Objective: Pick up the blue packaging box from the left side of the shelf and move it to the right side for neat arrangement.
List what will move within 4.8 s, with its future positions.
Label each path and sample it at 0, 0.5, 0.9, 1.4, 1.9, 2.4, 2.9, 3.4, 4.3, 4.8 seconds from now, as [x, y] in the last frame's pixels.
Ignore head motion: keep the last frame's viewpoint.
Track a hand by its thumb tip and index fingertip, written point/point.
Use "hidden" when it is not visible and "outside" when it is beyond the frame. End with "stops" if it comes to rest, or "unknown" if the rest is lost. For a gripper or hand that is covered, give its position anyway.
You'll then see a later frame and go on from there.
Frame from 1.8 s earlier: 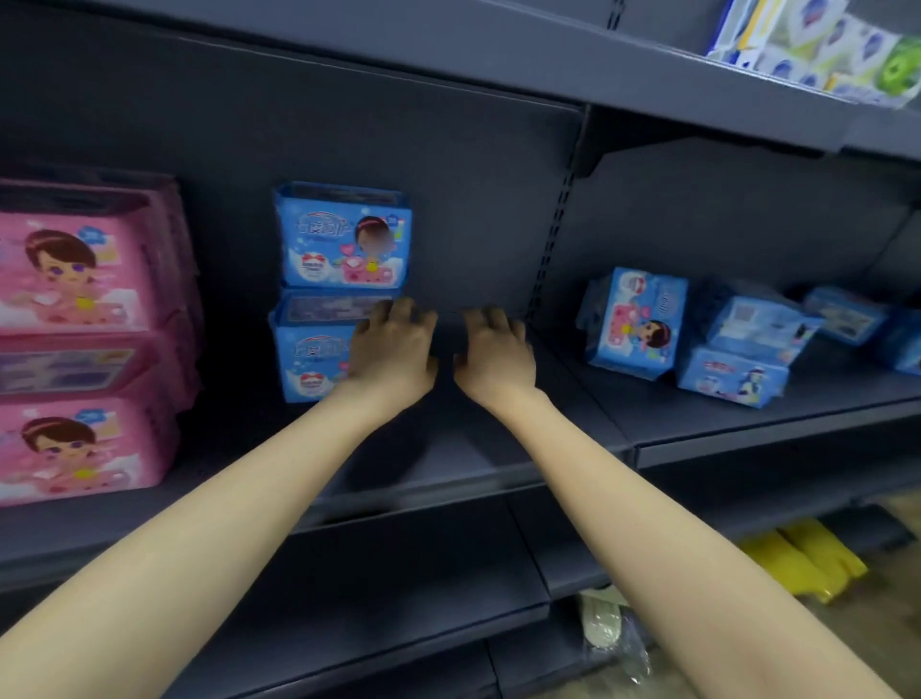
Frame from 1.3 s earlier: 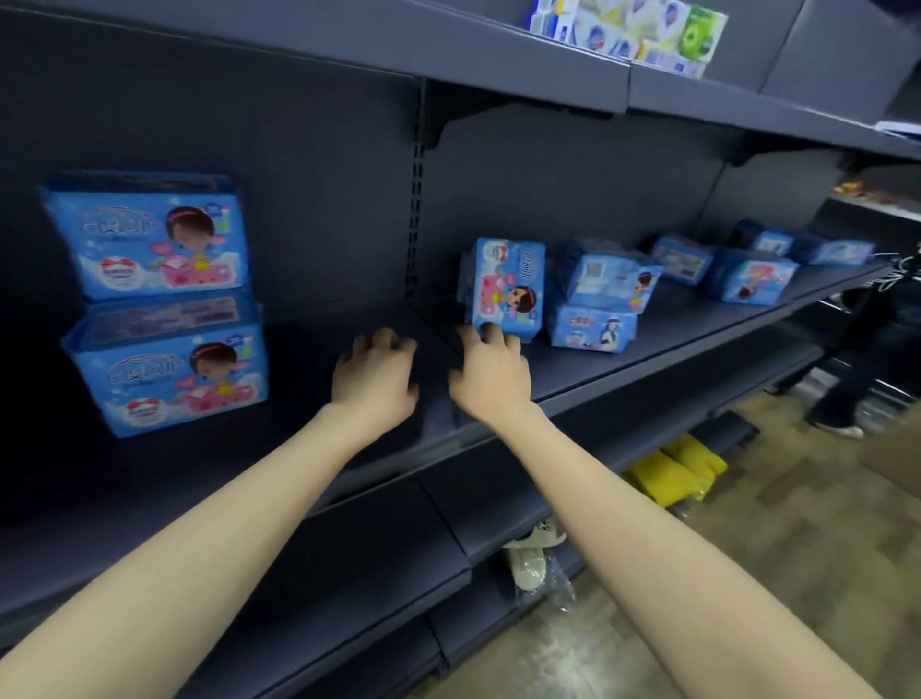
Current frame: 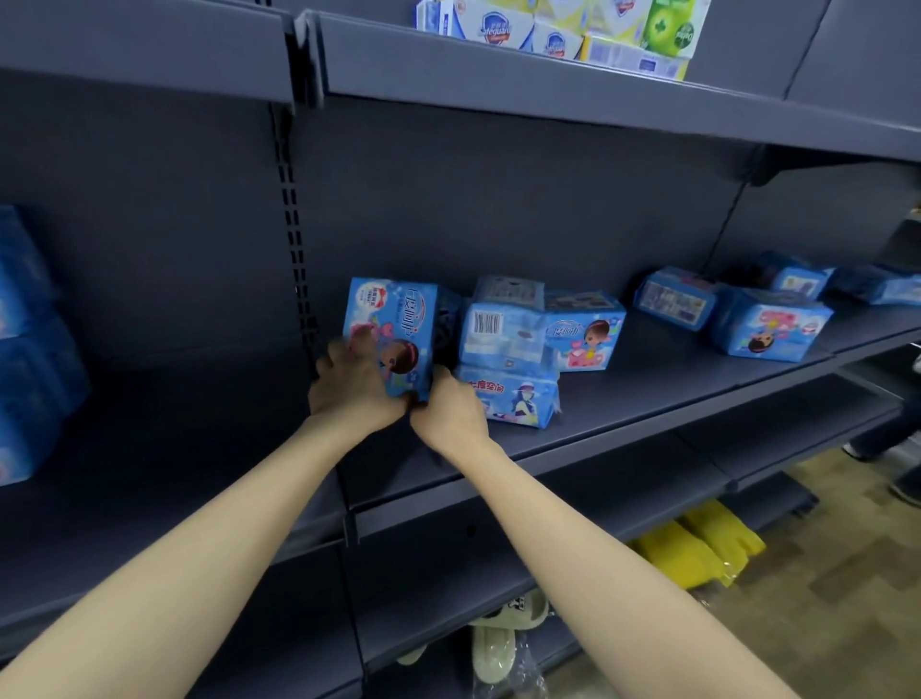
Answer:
blue pack with cartoon girl: [390, 336] [386, 337] [350, 322] [317, 324] [313, 323] [292, 358] [274, 392] [267, 395] [235, 384] [178, 366]
left hand: [416, 394]/[365, 326] [425, 378]/[343, 300] [375, 358]/[312, 316] [353, 356]/[286, 324] [369, 391]/[292, 324] [278, 385]/[205, 288] [270, 415]/[226, 348] [267, 406]/[223, 345] [230, 395]/[195, 331] [171, 372]/[143, 318]
right hand: [418, 399]/[432, 383] [439, 403]/[419, 375] [417, 395]/[410, 363] [380, 365]/[369, 349] [322, 359]/[365, 335] [316, 380]/[332, 326] [292, 398]/[291, 336] [284, 395]/[284, 338] [252, 384]/[244, 338] [202, 363]/[194, 318]

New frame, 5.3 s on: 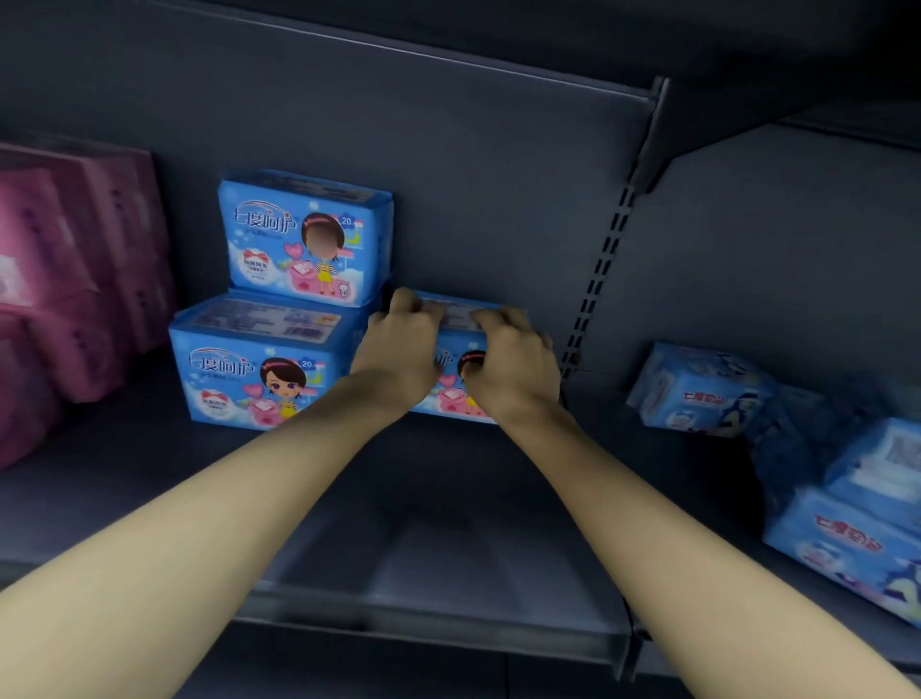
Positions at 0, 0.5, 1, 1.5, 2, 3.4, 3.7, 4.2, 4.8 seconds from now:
blue pack with cartoon girl: [455, 357] [447, 347] [446, 345] [450, 344] [438, 346] stops
left hand: [435, 362]/[438, 309] [423, 355]/[425, 301] [406, 343]/[423, 290] [409, 352]/[423, 291] [493, 394]/[497, 344] outside outside outside outside
right hand: [473, 357]/[475, 309] [456, 354]/[460, 303] [457, 353]/[460, 301] [463, 354]/[463, 298] [525, 400]/[538, 350] outside outside outside outside

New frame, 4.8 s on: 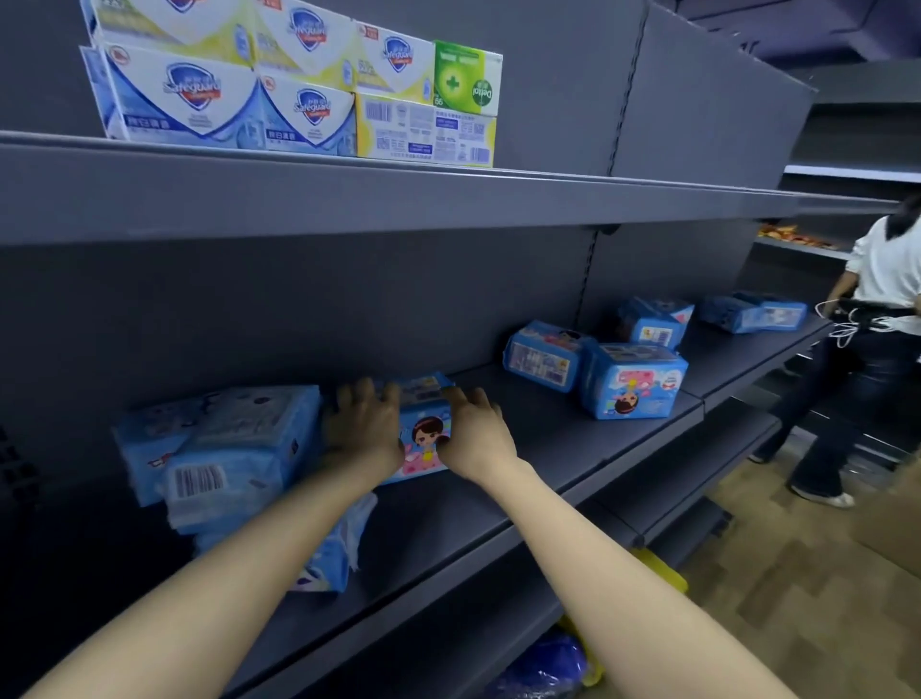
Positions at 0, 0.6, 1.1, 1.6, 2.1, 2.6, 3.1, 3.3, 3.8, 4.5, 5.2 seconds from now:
blue pack with cartoon girl: [410, 428] [407, 426] [444, 429] [481, 457] [480, 460] [474, 459] [493, 493] [501, 532] outside outside outside
left hand: [401, 440]/[388, 387] [389, 434]/[380, 396] [426, 428]/[420, 382] [464, 451]/[463, 401] [459, 457]/[454, 418] [455, 465]/[455, 418] [468, 491]/[465, 445] [469, 528]/[465, 471] outside/[271, 642] outside outside
right hand: [446, 441]/[446, 388] [430, 428]/[433, 377] [471, 426]/[479, 378] [515, 457]/[518, 406] [498, 471]/[499, 414] [506, 465]/[501, 412] [517, 496]/[512, 442] [523, 526]/[514, 471] outside/[350, 614] outside outside

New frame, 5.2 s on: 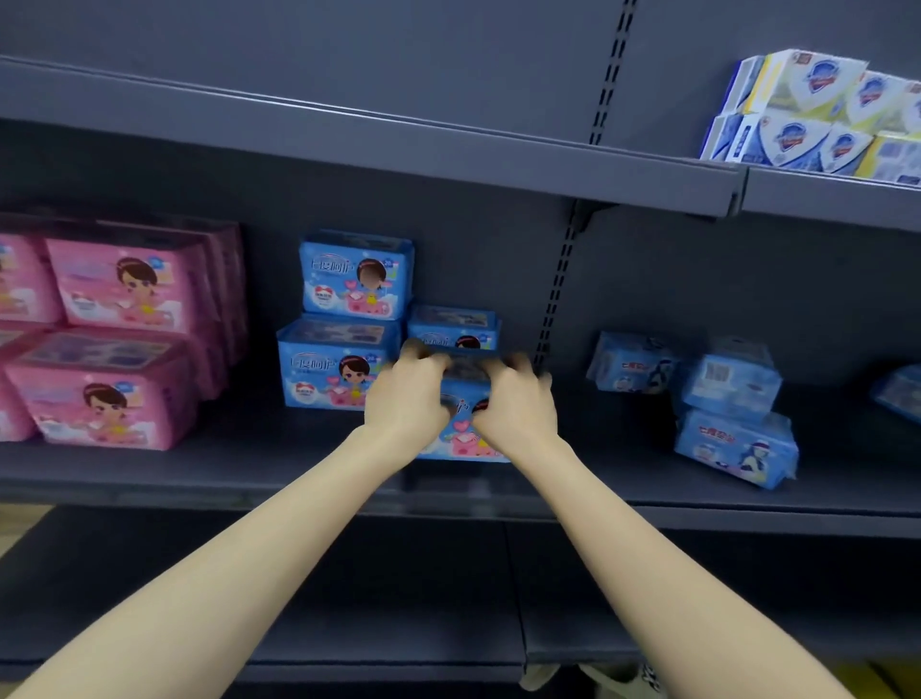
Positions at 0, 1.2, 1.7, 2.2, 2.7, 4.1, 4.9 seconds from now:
blue pack with cartoon girl: [460, 411] [467, 279] [457, 280] [458, 275] [462, 275] [459, 290] [458, 292]
left hand: [451, 396]/[448, 357] [459, 277]/[464, 238] [451, 277]/[453, 242] [481, 292]/[495, 256] [495, 323]/[505, 283] [429, 278]/[440, 249] [425, 280]/[438, 242]
right hand: [480, 409]/[481, 360] [487, 276]/[485, 239] [474, 277]/[475, 245] [503, 292]/[509, 254] [524, 332]/[529, 291] [494, 281]/[484, 247] [478, 292]/[482, 247]

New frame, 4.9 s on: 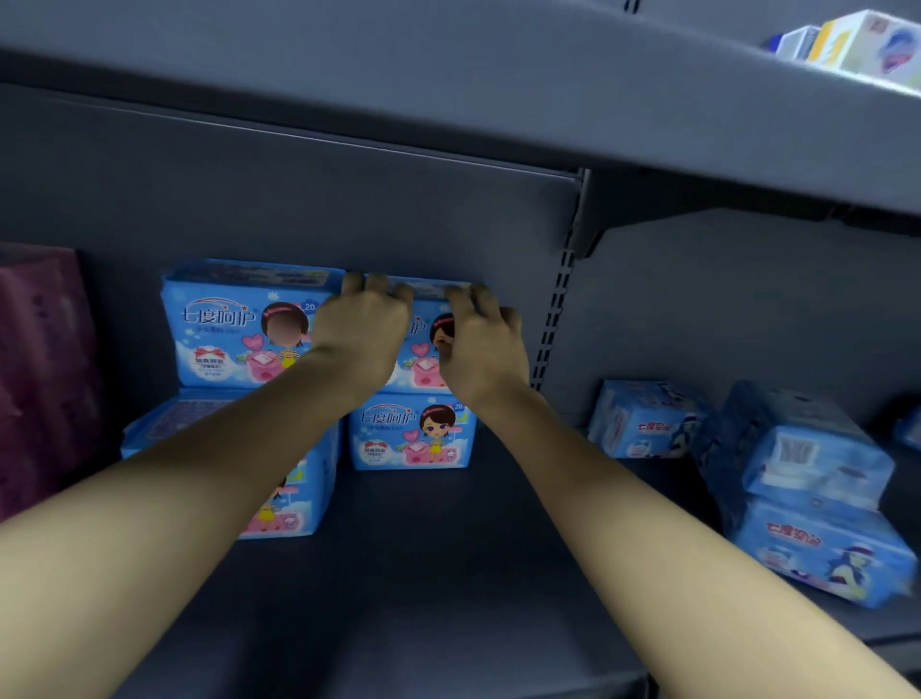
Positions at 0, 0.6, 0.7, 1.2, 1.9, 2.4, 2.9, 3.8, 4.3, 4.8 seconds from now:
blue pack with cartoon girl: [419, 334] [701, 397] stops
left hand: [371, 329]/[389, 275] [562, 529]/[570, 466] [611, 561]/[615, 498] outside/[899, 624] outside outside outside outside outside outside
right hand: [449, 344]/[452, 281] [610, 540]/[623, 481] [659, 579]/[672, 519] outside outside outside outside outside outside outside

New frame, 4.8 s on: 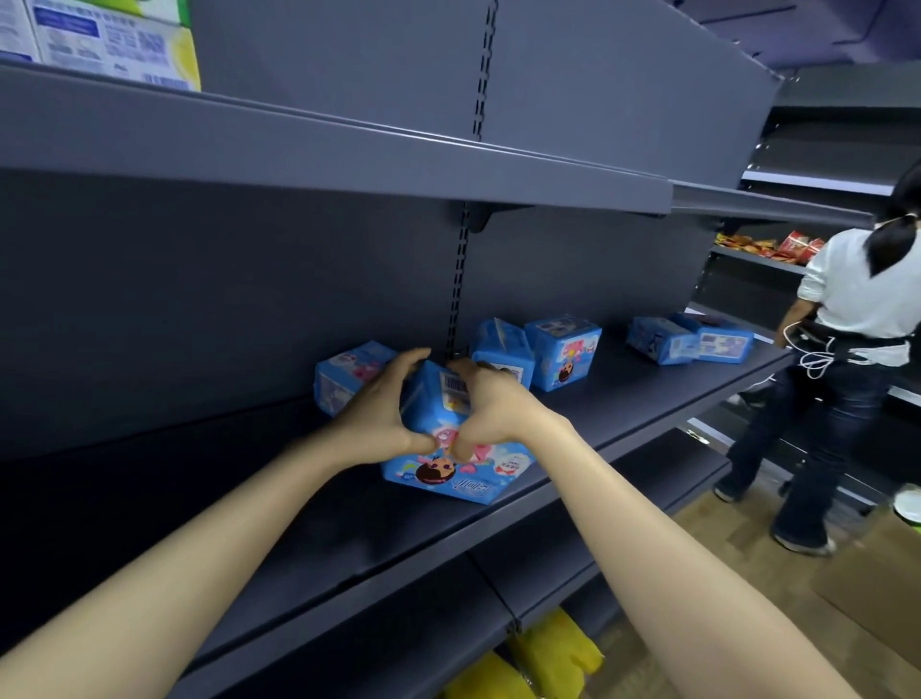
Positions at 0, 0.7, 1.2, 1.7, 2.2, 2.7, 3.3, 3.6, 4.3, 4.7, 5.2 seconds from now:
blue pack with cartoon girl: [455, 437] [426, 414] [361, 427] [74, 496] outside outside hidden hidden hidden hidden hidden
left hand: [435, 443]/[431, 345] [439, 514]/[423, 418] [324, 484]/[337, 394] [35, 597]/outside outside outside unknown
right hand: [457, 454]/[448, 364] [418, 353]/[461, 371] [384, 374]/[367, 432] [135, 548]/[173, 414] outside outside unknown

